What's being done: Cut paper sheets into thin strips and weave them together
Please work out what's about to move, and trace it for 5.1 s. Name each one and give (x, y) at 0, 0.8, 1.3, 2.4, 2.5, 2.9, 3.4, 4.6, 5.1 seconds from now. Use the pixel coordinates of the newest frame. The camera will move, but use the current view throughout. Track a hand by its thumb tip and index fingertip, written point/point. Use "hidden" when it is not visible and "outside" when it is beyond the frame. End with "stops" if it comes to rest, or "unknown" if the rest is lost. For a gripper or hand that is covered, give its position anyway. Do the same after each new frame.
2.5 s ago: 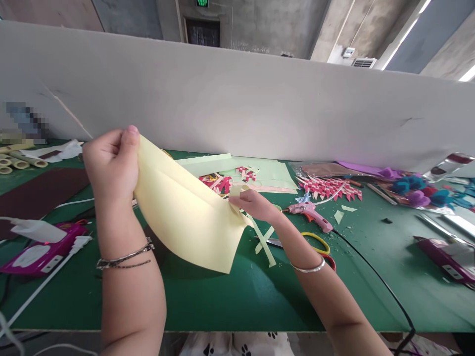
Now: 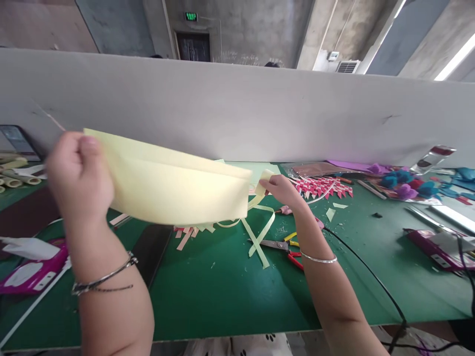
large pale yellow paper sheet: hidden (198, 168) (204, 176) stops
long pale yellow paper strip: (261, 186) (261, 179) (245, 204) (251, 297) (250, 297) (252, 296) (250, 293) (242, 293) (239, 293)
right hand: (260, 181)/(267, 194) (258, 186)/(268, 192) (250, 208)/(255, 221) (273, 297)/(268, 299) (278, 295)/(273, 297) (261, 303)/(259, 293) (262, 289)/(264, 298) (242, 288)/(248, 295) (243, 287)/(250, 296)

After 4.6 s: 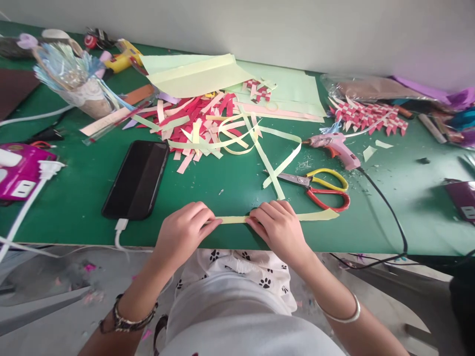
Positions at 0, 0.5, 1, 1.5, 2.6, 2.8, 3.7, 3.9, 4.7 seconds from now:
long pale yellow paper strip: (248, 220) (245, 219) (244, 220) (255, 219) (261, 219) (261, 219) (238, 218) stops
left hand: (218, 218)/(210, 226) (211, 218)/(200, 224) (198, 218)/(195, 222) (231, 239)/(239, 222) (206, 242)/(214, 223) (202, 242)/(213, 223) (266, 256)/(264, 222) (265, 255)/(262, 223) (258, 254)/(260, 221)
right hand: (249, 215)/(253, 221) (249, 215)/(256, 222) (249, 215)/(256, 222) (248, 215)/(256, 222) (271, 216)/(276, 222) (282, 214)/(288, 220) (276, 217)/(280, 222) (286, 217)/(292, 224) (285, 216)/(292, 222)

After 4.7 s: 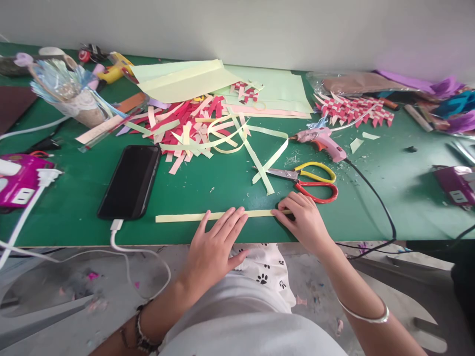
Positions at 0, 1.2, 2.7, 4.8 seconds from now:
long pale yellow paper strip: (226, 215) (231, 214) (230, 223) (214, 230)
left hand: (249, 247)/(249, 215) (211, 260)/(219, 215) (176, 246)/(178, 241) (183, 240)/(190, 228)
right hand: (274, 210)/(282, 215) (218, 262)/(221, 219) (261, 242)/(257, 219) (243, 218)/(246, 229)

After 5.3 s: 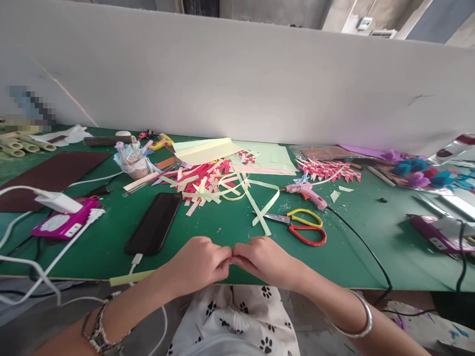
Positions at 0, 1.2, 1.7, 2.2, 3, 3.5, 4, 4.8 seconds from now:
long pale yellow paper strip: (189, 269) (222, 255) (233, 239) (224, 240) (228, 227) (238, 250) (243, 252) (231, 255)
left hand: (226, 257)/(216, 268) (251, 250)/(234, 264) (230, 238)/(225, 258) (220, 238)/(217, 251) (159, 220)/(153, 232) (231, 252)/(227, 256) (244, 250)/(228, 271) (229, 254)/(209, 277)
right hand: (232, 258)/(242, 266) (265, 244)/(263, 253) (285, 231)/(285, 242) (254, 236)/(252, 236) (284, 227)/(291, 242) (274, 240)/(274, 250) (253, 249)/(256, 258) (259, 249)/(259, 252)

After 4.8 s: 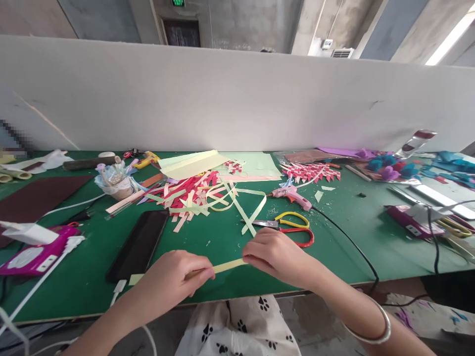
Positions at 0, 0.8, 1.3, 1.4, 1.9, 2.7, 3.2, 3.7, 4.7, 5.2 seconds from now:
long pale yellow paper strip: (218, 268) (199, 220) (204, 210) (204, 210) (212, 215) (217, 219) (225, 237) (212, 242) (231, 238) (244, 251)
right hand: (245, 258)/(246, 262) (239, 218)/(239, 220) (236, 221)/(239, 231) (234, 221)/(237, 230) (227, 225)/(233, 235) (230, 225)/(235, 236) (240, 245)/(246, 251) (237, 249)/(240, 258) (236, 240)/(242, 252) (243, 207)/(243, 213)

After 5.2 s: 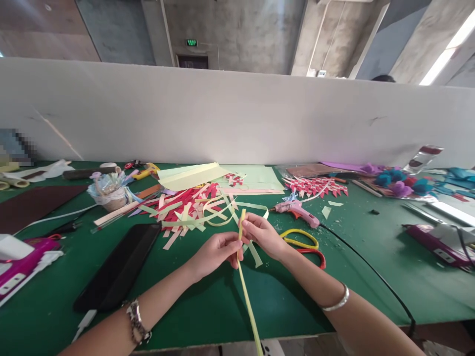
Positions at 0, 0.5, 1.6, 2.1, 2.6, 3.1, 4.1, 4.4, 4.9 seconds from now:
left hand: (245, 239)/(249, 248) (246, 226)/(248, 238) (244, 218)/(241, 228) (244, 220)/(240, 231) (245, 218)/(241, 235) (243, 216)/(236, 233) (240, 214)/(234, 232) (245, 218)/(240, 238) (243, 216)/(241, 237)

